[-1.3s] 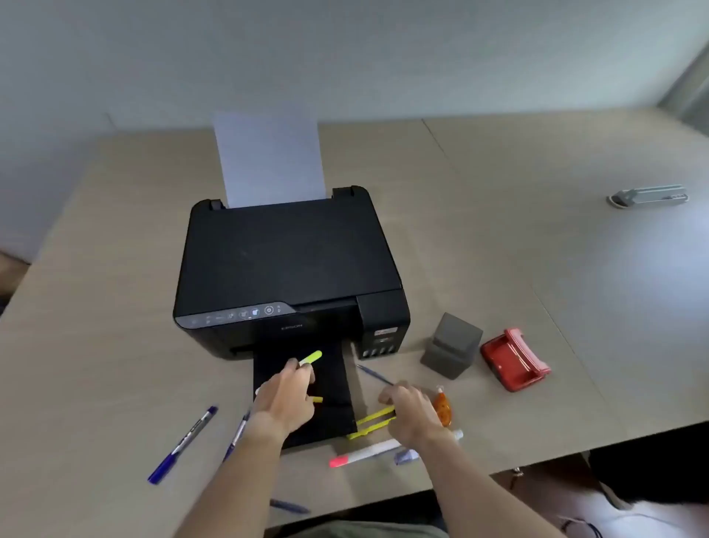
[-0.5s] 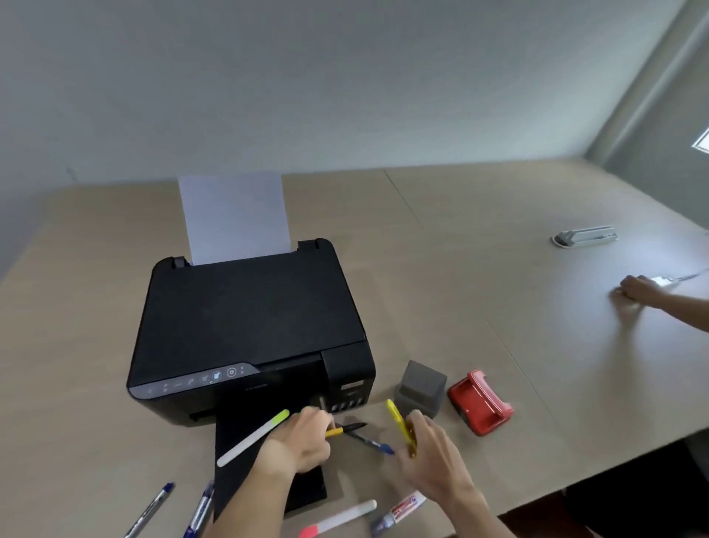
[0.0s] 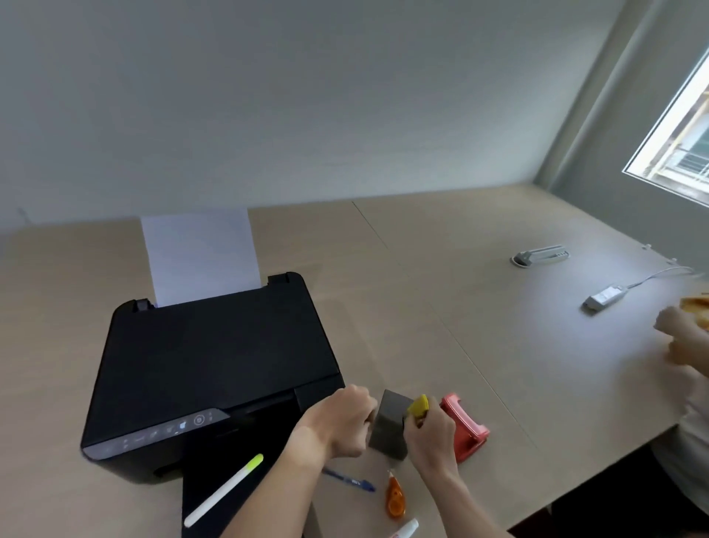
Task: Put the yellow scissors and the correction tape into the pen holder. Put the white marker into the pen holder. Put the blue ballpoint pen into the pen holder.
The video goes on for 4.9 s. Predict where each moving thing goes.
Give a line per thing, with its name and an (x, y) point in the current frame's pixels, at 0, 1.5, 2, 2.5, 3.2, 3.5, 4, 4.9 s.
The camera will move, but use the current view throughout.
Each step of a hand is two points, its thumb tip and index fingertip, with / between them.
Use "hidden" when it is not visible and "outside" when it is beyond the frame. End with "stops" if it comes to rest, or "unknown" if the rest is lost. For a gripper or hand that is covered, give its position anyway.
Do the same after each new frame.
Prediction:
white marker with pink cap: hidden outside (380, 465) (398, 408) (385, 402) stops
white marker with purple cap: (403, 530) (412, 532) (421, 431) (424, 409) (406, 422) stops
orange correction tape: (395, 498) (395, 498) (395, 498) (395, 498) (395, 498) (395, 498) (435, 461) hidden
blue ballpoint pen: (348, 479) (348, 479) (348, 479) (348, 479) (348, 479) (331, 462) (360, 477) (378, 412)
left hand: (362, 416)/(364, 422) outside/(342, 517) (376, 472)/(375, 481) (395, 379)/(398, 379) (355, 461)/(359, 465) (322, 519)/(333, 482) (328, 494)/(355, 459) (363, 414)/(376, 404)
right hand: (413, 415)/(410, 419) outside/(434, 520) (460, 448)/(445, 431) (435, 410)/(436, 387) (401, 494)/(402, 481) (389, 507)/(397, 489) (429, 464)/(437, 460) (417, 423)/(413, 419)

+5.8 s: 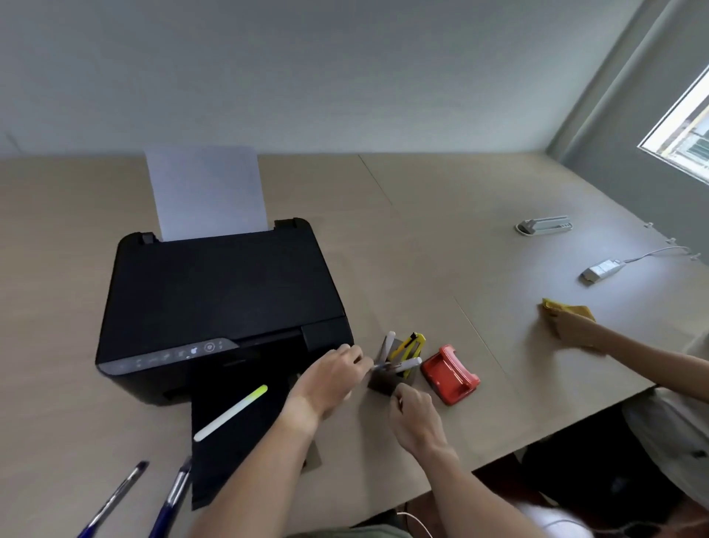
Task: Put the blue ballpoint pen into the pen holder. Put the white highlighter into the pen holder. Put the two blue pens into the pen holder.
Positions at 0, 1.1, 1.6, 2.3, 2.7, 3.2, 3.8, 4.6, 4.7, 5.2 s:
white highlighter with yellow-green cap: (230, 413) (228, 416) (239, 399) (375, 380) (418, 364) (411, 375) stops
thick blue marker: (172, 501) (178, 491) (155, 478) (313, 363) (369, 336) (389, 351) (412, 368) stops
blue pen with labelled silver barrel: (113, 501) (113, 501) (113, 501) (113, 501) (113, 501) (113, 501) (113, 501) (109, 510) (114, 513) (108, 484)
blue ballpoint pen: hidden outside outside hidden hidden hidden hidden outside outside (150, 507)
left hand: (347, 367)/(366, 358) (152, 506)/(145, 501) (147, 481)/(136, 489) (323, 369)/(318, 365) (380, 343)/(380, 320) (399, 348)/(415, 329) (344, 368)/(358, 369) outside outside (73, 513)/(66, 512)
right hand: (397, 398)/(396, 412) (247, 417)/(230, 404) (262, 403)/(250, 398) (388, 381)/(378, 373) (435, 356)/(434, 344) (441, 374)/(441, 360) (402, 401)/(397, 409) outside outside (144, 499)/(159, 495)

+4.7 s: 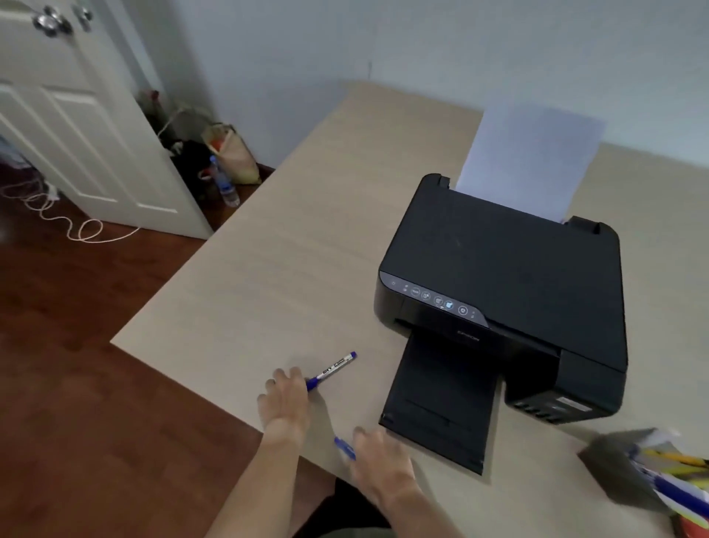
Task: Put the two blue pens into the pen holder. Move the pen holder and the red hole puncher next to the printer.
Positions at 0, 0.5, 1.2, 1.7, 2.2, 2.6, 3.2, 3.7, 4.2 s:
yellow utility knife: (689, 470) (689, 470) (689, 470) (689, 470) (689, 470) (689, 470) (689, 403) (660, 318) (649, 283)
white highlighter with yellow-green cap: (676, 502) (676, 502) (676, 502) (676, 502) (676, 502) (676, 502) (696, 446) (664, 357) (658, 317)
thick blue marker: (676, 491) (676, 491) (676, 491) (676, 491) (676, 491) (676, 491) (700, 437) (670, 350) (665, 310)
blue pen with labelled silver barrel: (325, 374) (334, 354) (542, 392) outside (674, 463) hidden hidden hidden hidden
blue ballpoint pen: (349, 451) (366, 401) (613, 476) outside outside hidden hidden hidden hidden
dark gray pen holder: (622, 467) (622, 467) (622, 467) (622, 467) (622, 467) (634, 486) (641, 435) (621, 361) (622, 325)
red hole puncher: (695, 527) (695, 527) (695, 527) (695, 527) (695, 527) (695, 533) (682, 508) (658, 430) (631, 358)
left hand: (301, 391)/(296, 376) (318, 359)/(316, 356) (556, 389)/(565, 392) outside (674, 469)/(687, 460) (643, 472)/outside (646, 421)/(670, 392) (645, 344)/(646, 315) (636, 301)/(633, 286)
right hand: (350, 451)/(358, 442) (361, 390)/(370, 396) (606, 464)/(615, 464) outside outside outside (708, 530)/outside (689, 433)/outside (652, 355)/(677, 337)

